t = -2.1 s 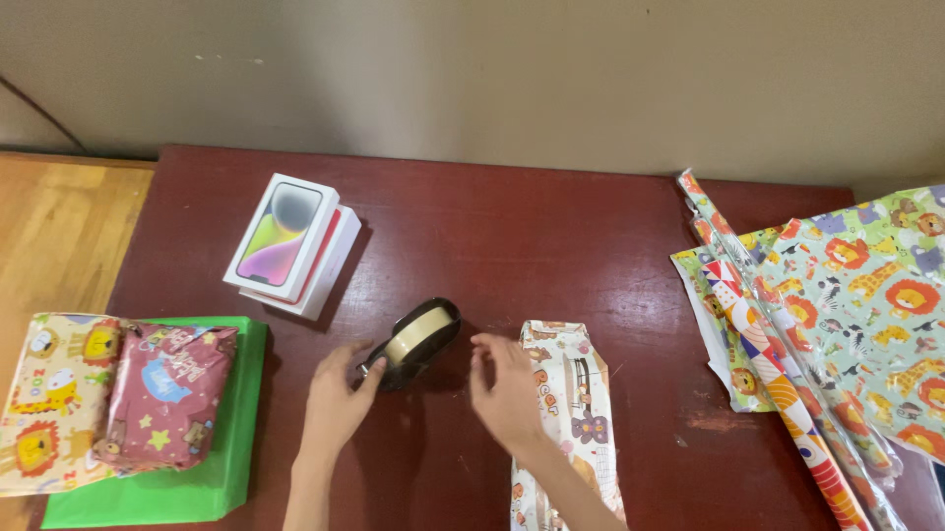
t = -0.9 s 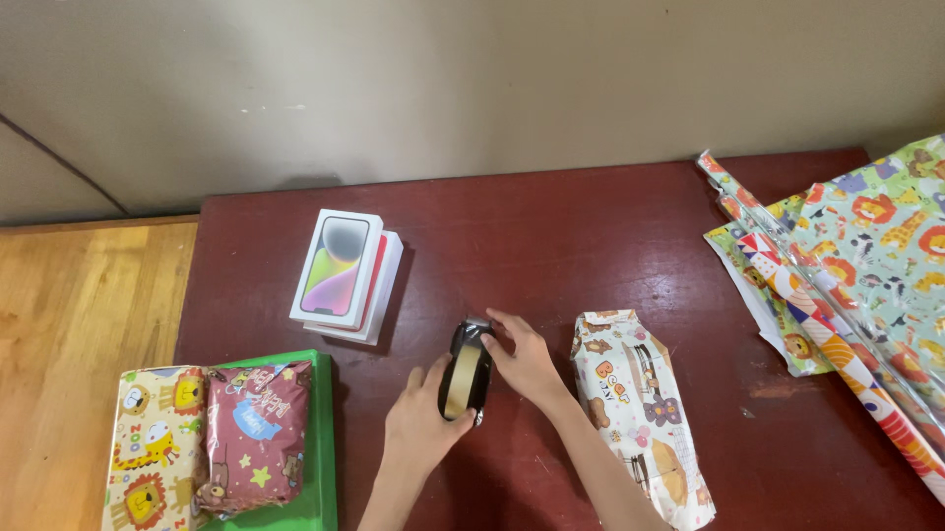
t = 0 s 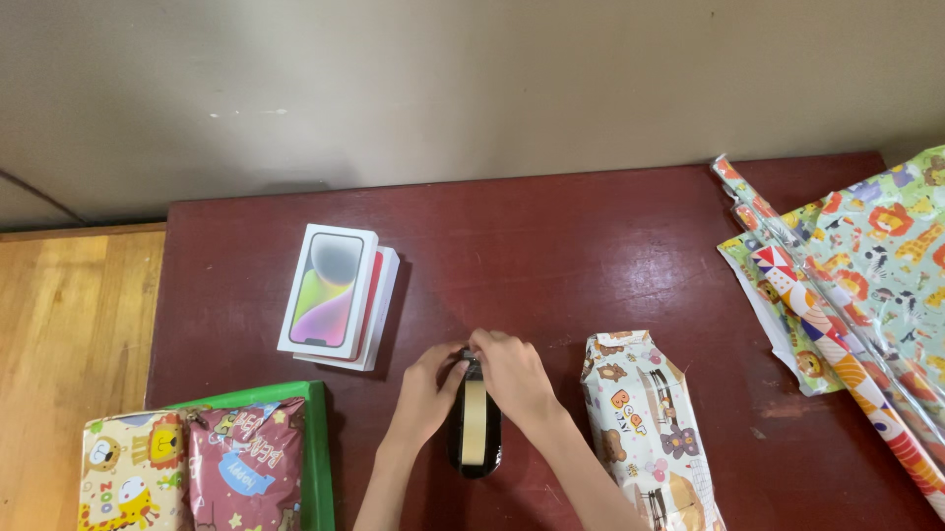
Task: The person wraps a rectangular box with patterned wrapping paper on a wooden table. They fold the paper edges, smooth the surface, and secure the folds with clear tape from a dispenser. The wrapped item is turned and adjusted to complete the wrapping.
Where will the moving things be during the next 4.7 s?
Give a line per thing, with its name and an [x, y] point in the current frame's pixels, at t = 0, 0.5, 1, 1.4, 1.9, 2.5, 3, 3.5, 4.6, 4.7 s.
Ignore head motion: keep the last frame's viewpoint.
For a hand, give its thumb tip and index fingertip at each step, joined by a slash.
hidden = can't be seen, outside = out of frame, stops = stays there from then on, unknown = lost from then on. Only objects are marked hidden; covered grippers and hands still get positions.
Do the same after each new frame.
piece of clear tape: hidden hidden [490, 346] [495, 343] [491, 344] [489, 346] [497, 347] [550, 330] hidden hidden
left hand: [463, 364]/[462, 344] [453, 364]/[459, 340] [485, 377]/[478, 359] [483, 376]/[480, 357] [484, 375]/[479, 355] [485, 373]/[479, 360] [488, 376]/[481, 356] [488, 376]/[484, 356] [613, 339]/[608, 326] [615, 339]/[613, 328]
right hand: [485, 353]/[478, 348] [483, 362]/[481, 352] [496, 338]/[499, 332] [501, 334]/[504, 332] [494, 355]/[503, 314] [490, 357]/[516, 315] [504, 355]/[520, 321] [563, 325]/[555, 318] [650, 337]/[674, 291] [650, 336]/[674, 292]

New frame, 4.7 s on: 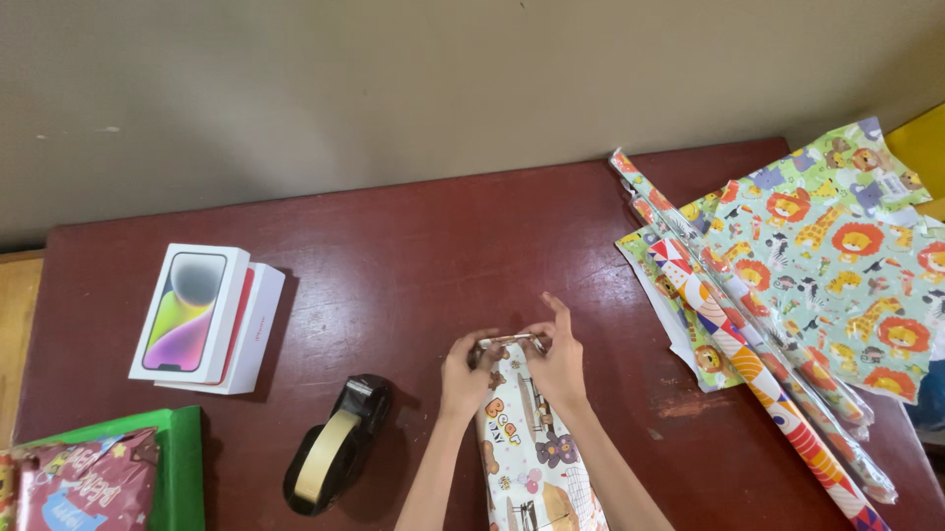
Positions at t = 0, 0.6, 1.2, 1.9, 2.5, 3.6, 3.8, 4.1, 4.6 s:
left hand: [495, 346]/[496, 334] [501, 343]/[490, 329] [500, 349]/[494, 348] [479, 362]/[482, 358] [469, 363]/[480, 355] [477, 370]/[480, 372] [477, 370]/[479, 373] [460, 362]/[477, 372] [474, 369]/[473, 352]
right hand: [526, 342]/[547, 295] [528, 338]/[545, 296] [532, 331]/[533, 318] [492, 351]/[491, 345] [488, 359]/[486, 355] [490, 357]/[488, 355] [495, 353]/[492, 347] [499, 350]/[494, 345] [499, 356]/[497, 352]

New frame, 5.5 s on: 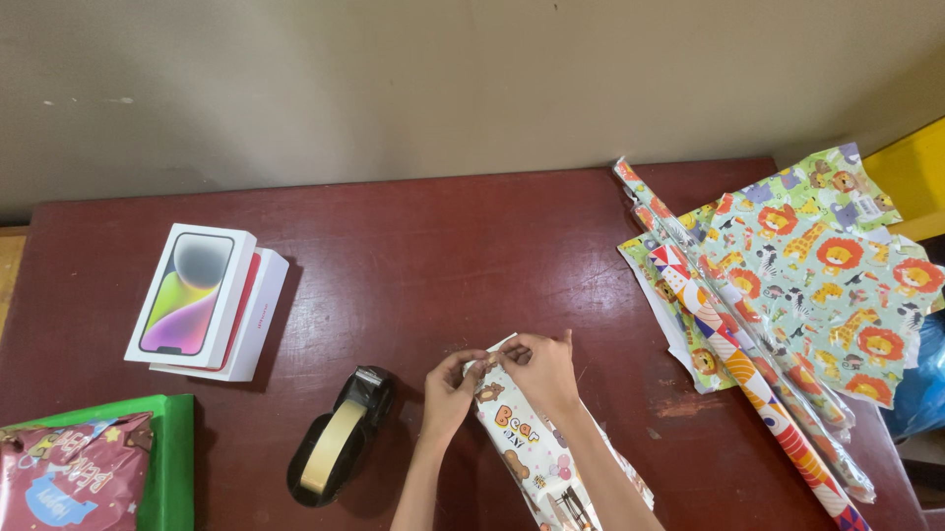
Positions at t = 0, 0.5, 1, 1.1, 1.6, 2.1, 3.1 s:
box wrapped in white bear-print paper: [543, 447] [542, 446] [542, 447] [539, 447] [507, 304] [522, 294] [500, 366]
left hand: [480, 363]/[485, 354] [484, 366]/[468, 366] [502, 372]/[482, 359] [500, 374]/[486, 363] [414, 354]/[439, 354] [451, 341]/[455, 336] [503, 365]/[425, 342]
right hand: [499, 357]/[504, 355] [507, 357]/[520, 320] [530, 347]/[520, 319] [531, 344]/[526, 315] [528, 326]/[530, 303] [534, 328]/[568, 290] [521, 334]/[535, 311]

